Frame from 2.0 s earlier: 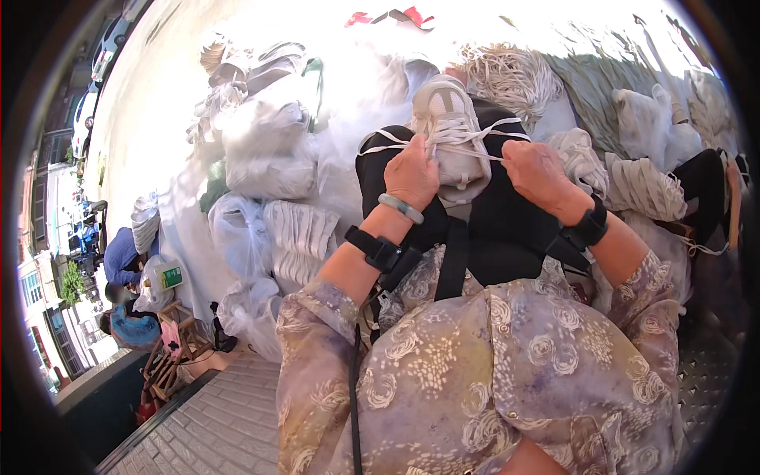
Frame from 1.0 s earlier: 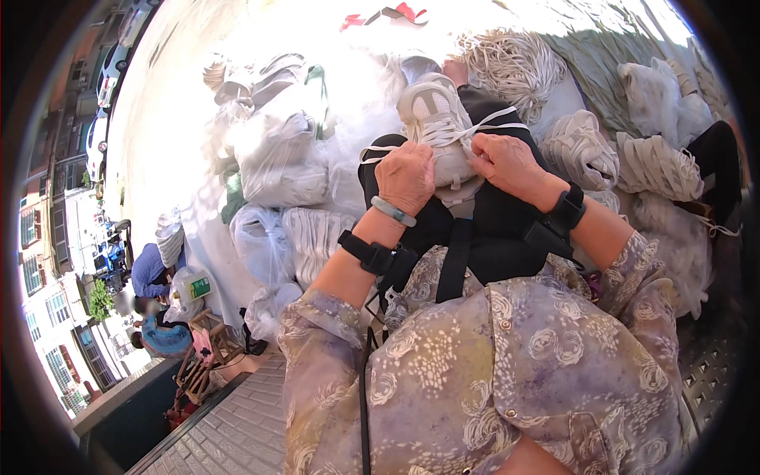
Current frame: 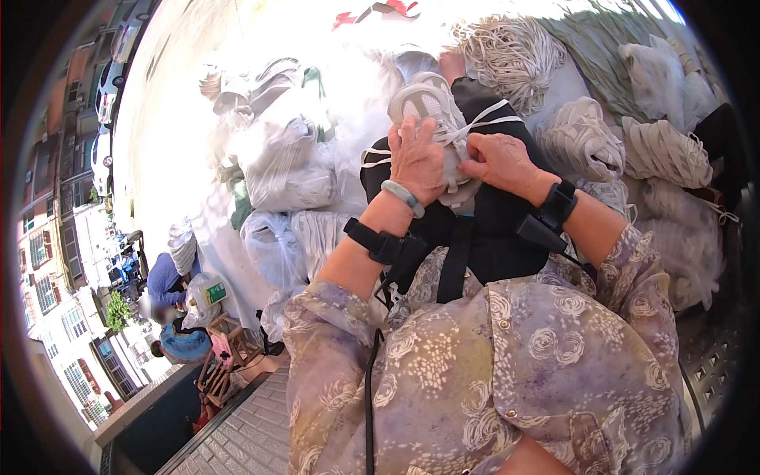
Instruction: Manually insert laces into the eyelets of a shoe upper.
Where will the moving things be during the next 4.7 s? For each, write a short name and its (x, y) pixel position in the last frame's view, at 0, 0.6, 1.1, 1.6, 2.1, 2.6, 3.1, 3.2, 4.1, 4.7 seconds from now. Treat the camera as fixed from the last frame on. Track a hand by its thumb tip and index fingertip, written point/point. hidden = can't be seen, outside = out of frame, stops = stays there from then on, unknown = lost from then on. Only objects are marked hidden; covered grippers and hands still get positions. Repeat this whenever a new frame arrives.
left hand: (444, 169)/(437, 151) (445, 169)/(440, 149) (436, 161)/(436, 145) (431, 157)/(430, 149) (439, 149)/(439, 142) (440, 145)/(439, 139) (445, 146)/(445, 142) (444, 144)/(442, 140) (425, 159)/(424, 147) (431, 147)/(429, 137)
right hand: (464, 166)/(479, 157) (467, 163)/(478, 157) (465, 159)/(475, 155) (466, 160)/(471, 150) (459, 148)/(455, 143) (459, 143)/(457, 141) (463, 147)/(459, 139) (462, 147)/(458, 137) (474, 145)/(472, 138) (597, 172)/(600, 169)

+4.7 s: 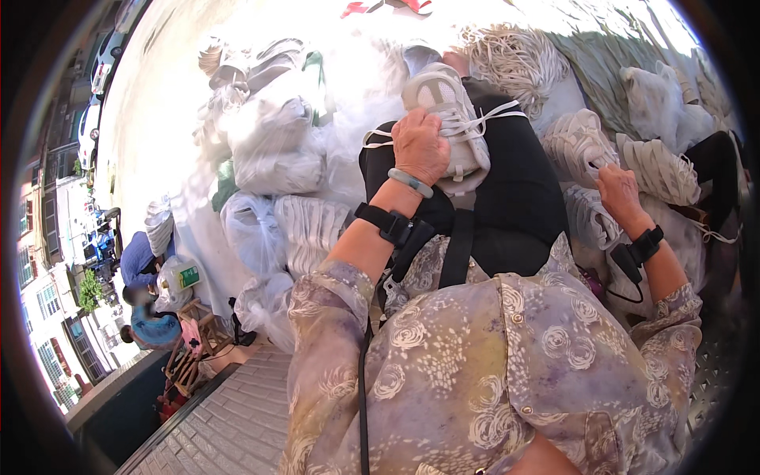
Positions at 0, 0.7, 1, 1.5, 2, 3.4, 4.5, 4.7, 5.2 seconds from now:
white shoelace: (457, 126) (433, 121) (420, 123) (449, 133) (447, 132) (459, 128) (449, 127) (447, 128) (452, 132)
left hand: (437, 137)/(436, 127) (406, 114)/(406, 100) (322, 107)/(324, 100) (416, 122)/(416, 121) (420, 140)/(416, 134) (437, 152)/(437, 148) (427, 157)/(419, 156) (426, 158)/(420, 159) (406, 204)/(399, 206)
right hand: (595, 179)/(598, 177) (463, 146)/(459, 143) (476, 145)/(469, 142) (647, 168)/(649, 166) (544, 169)/(545, 149) (482, 145)/(475, 120) (475, 112)/(476, 120) (466, 116)/(473, 128) (466, 117)/(462, 126)

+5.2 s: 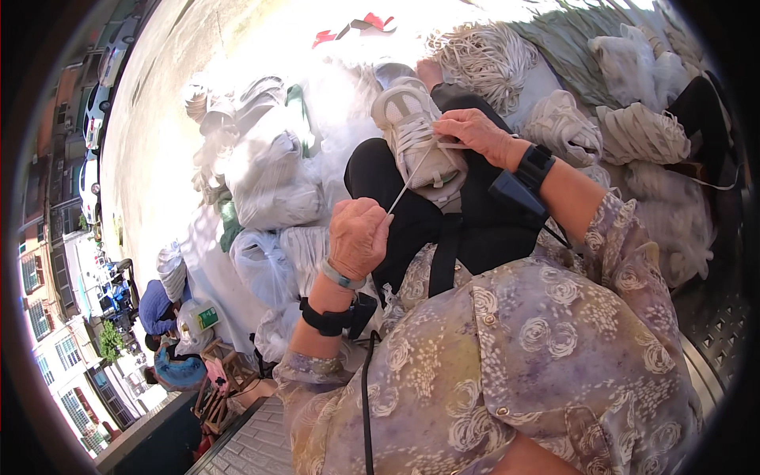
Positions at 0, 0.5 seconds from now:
left hand: (388, 219)/(382, 222) (393, 244)/(385, 251)
right hand: (435, 124)/(433, 133) (473, 132)/(477, 134)

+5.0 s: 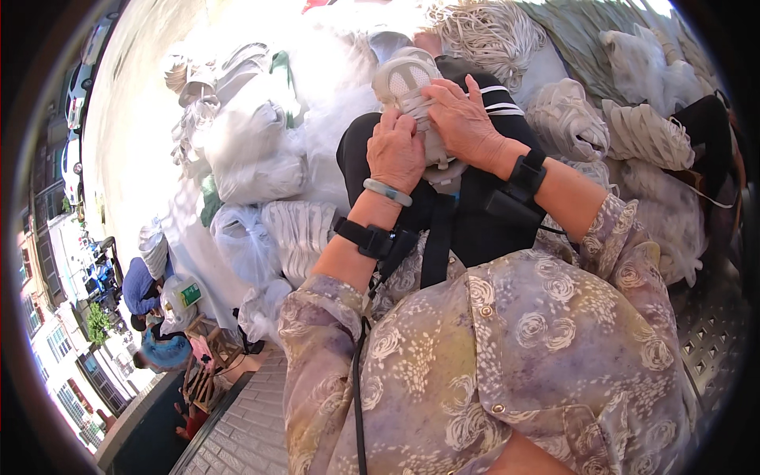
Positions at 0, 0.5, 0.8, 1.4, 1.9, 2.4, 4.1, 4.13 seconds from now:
white shoelace: (417, 108) (414, 110) (414, 110) (410, 111) (409, 109) (412, 110) (412, 120) (409, 121)
left hand: (418, 138)/(413, 132) (420, 140)/(415, 128) (419, 137)/(414, 125) (413, 136)/(409, 127) (416, 139)/(412, 127) (417, 130)/(411, 127) (279, 182)/(281, 179) (268, 189)/(270, 187)
right hand: (442, 123)/(431, 111) (441, 126)/(433, 122) (439, 128)/(432, 123) (434, 130)/(423, 114) (437, 127)/(431, 126) (444, 128)/(435, 119) (444, 110)/(436, 97) (442, 114)/(430, 101)

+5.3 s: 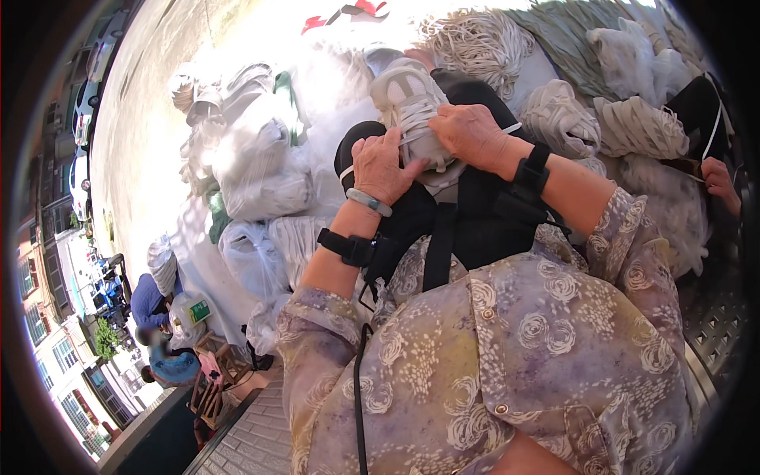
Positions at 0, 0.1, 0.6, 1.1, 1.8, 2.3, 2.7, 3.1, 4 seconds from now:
left hand: (423, 161)/(400, 132) (425, 162)/(402, 135) (420, 161)/(401, 133) (418, 151)/(403, 135) (422, 147)/(408, 134) (433, 128)/(429, 112) (433, 128)/(435, 123) (422, 137)/(417, 135) (431, 125)/(424, 129)
right hand: (442, 134)/(444, 131) (442, 133)/(443, 130) (448, 116)/(450, 113) (443, 122)/(442, 118) (438, 119)/(434, 112) (440, 113)/(438, 108) (446, 125)/(441, 118) (436, 130)/(429, 128) (433, 120)/(436, 122)

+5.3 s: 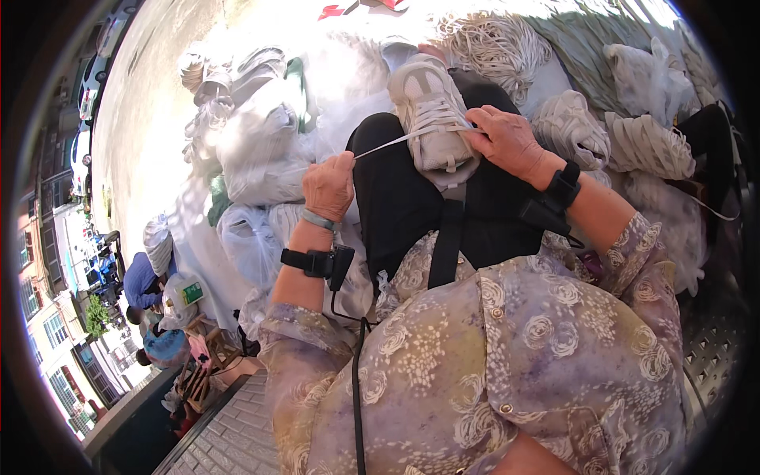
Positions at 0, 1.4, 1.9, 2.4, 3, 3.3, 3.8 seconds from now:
beige shoe upper: (433, 120) (464, 109) (437, 112) stops
white shoelace: (433, 125) (464, 106) (439, 116) (441, 116) (447, 112) (438, 114) (435, 112)
left hand: (352, 161)/(349, 164) (399, 147)/(404, 160) (405, 120)/(410, 133) (444, 156)/(438, 159) (443, 129)/(439, 133) (401, 131)/(399, 137) (407, 122)/(405, 121)
right hand: (479, 128)/(476, 120) (526, 121)/(528, 129) (477, 124)/(476, 128) (469, 110)/(472, 114) (469, 114)/(471, 117) (464, 118)/(469, 117) (454, 150)/(449, 148)

